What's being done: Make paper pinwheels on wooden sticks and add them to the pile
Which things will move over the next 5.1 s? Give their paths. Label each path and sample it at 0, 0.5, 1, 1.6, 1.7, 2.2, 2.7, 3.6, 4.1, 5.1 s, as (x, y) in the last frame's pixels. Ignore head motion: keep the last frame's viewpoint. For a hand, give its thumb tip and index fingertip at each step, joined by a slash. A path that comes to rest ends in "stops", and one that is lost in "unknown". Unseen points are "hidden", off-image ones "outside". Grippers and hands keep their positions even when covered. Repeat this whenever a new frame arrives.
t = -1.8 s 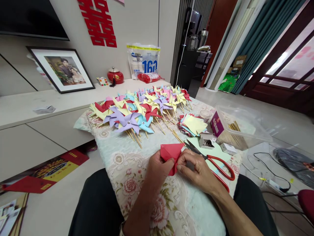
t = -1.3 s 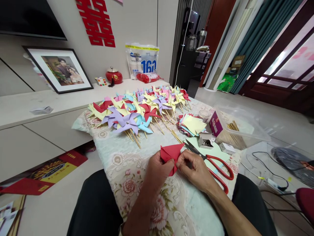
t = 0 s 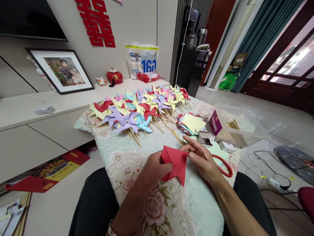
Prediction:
red paper pinwheel: (175, 163) (178, 167) (181, 165) (182, 157) (182, 157) (173, 157) (170, 157) (171, 159) (172, 160) (174, 161)
right hand: (189, 152)/(183, 137) (179, 171)/(174, 145) (183, 167)/(177, 141) (183, 158)/(187, 136) (182, 158)/(186, 136) (186, 154)/(189, 137) (183, 159)/(176, 158) (178, 163)/(183, 169) (180, 163)/(183, 168) (190, 152)/(188, 144)

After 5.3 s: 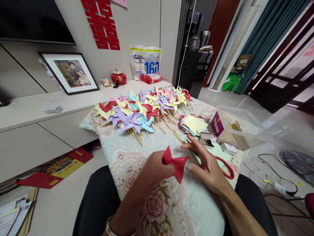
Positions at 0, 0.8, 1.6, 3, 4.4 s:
red paper pinwheel: (176, 163) (177, 168) (180, 160) (169, 157) (172, 159)
left hand: (176, 168)/(173, 167) (178, 176)/(175, 175) (183, 162)/(182, 161) (172, 157)/(170, 157) (174, 161)/(172, 162)
right hand: (186, 163)/(188, 136) (183, 173)/(174, 145) (182, 159)/(187, 136) (180, 163)/(176, 165) (180, 161)/(180, 167)

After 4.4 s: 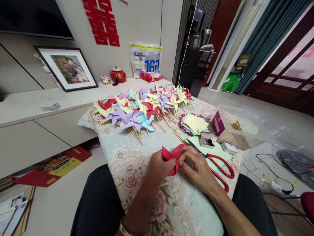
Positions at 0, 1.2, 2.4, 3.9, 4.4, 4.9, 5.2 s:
red paper pinwheel: (173, 158) (175, 159) (169, 153) (169, 153) (164, 149) (164, 138) (165, 139)
left hand: (175, 160)/(173, 161) (175, 162)/(173, 162) (171, 154)/(168, 155) (170, 154)/(167, 154) (166, 150)/(164, 151) (168, 137)/(166, 139) (168, 139)/(166, 140)
right hand: (181, 161)/(181, 166) (183, 162)/(181, 167) (213, 141)/(210, 145) (213, 140)/(212, 146) (188, 143)/(191, 145) (180, 140)/(177, 141) (177, 140)/(173, 144)

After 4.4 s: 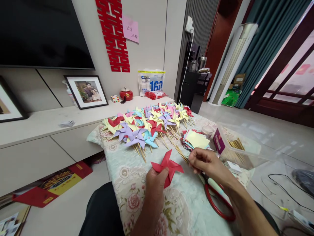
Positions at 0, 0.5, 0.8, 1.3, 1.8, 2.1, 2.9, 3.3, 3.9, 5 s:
red paper pinwheel: (167, 167) (167, 156) (168, 156) (168, 157) (168, 158) (169, 157) (170, 159) (169, 159) (170, 158) (174, 160)
left hand: (169, 168)/(167, 169) (171, 155)/(169, 156) (171, 157)/(169, 158) (171, 157)/(170, 158) (172, 158)/(171, 159) (172, 158)/(171, 160) (172, 158)/(172, 159) (172, 159)/(171, 160) (174, 159)/(172, 159) (177, 161)/(176, 163)
right hand: (189, 162)/(192, 164) (182, 159)/(179, 159) (179, 159)/(175, 162) (179, 160)/(177, 161) (180, 160)/(180, 161) (180, 161)/(181, 163) (178, 162)/(175, 164) (179, 160)/(177, 161) (182, 157)/(181, 160) (179, 160)/(179, 163)

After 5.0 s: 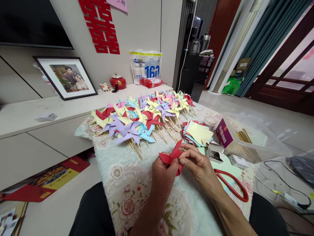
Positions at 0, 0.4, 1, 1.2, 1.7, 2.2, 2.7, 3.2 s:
right hand: (180, 158)/(180, 162) (180, 157)/(181, 164) (180, 158)/(179, 149) (180, 157)/(184, 138) (180, 157)/(183, 139) (180, 158)/(182, 142) (181, 157)/(182, 144) (200, 151)/(199, 142)

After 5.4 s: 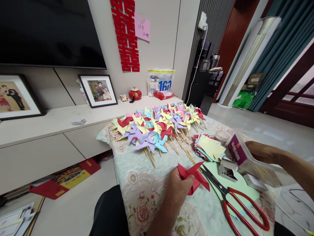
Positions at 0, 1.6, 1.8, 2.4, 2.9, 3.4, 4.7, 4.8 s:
red paper pinwheel: (193, 176) (193, 177) (192, 176) (184, 168) (188, 171) (192, 176) (191, 202) (191, 204)
wooden stick: hidden (256, 156) hidden hidden hidden hidden (191, 179) (192, 180)
left hand: (194, 177)/(190, 176) (194, 178)/(190, 177) (194, 177)/(189, 176) (187, 166)/(181, 167) (191, 173)/(186, 173) (195, 179)/(189, 180) (194, 173)/(189, 172) (195, 175)/(190, 173)

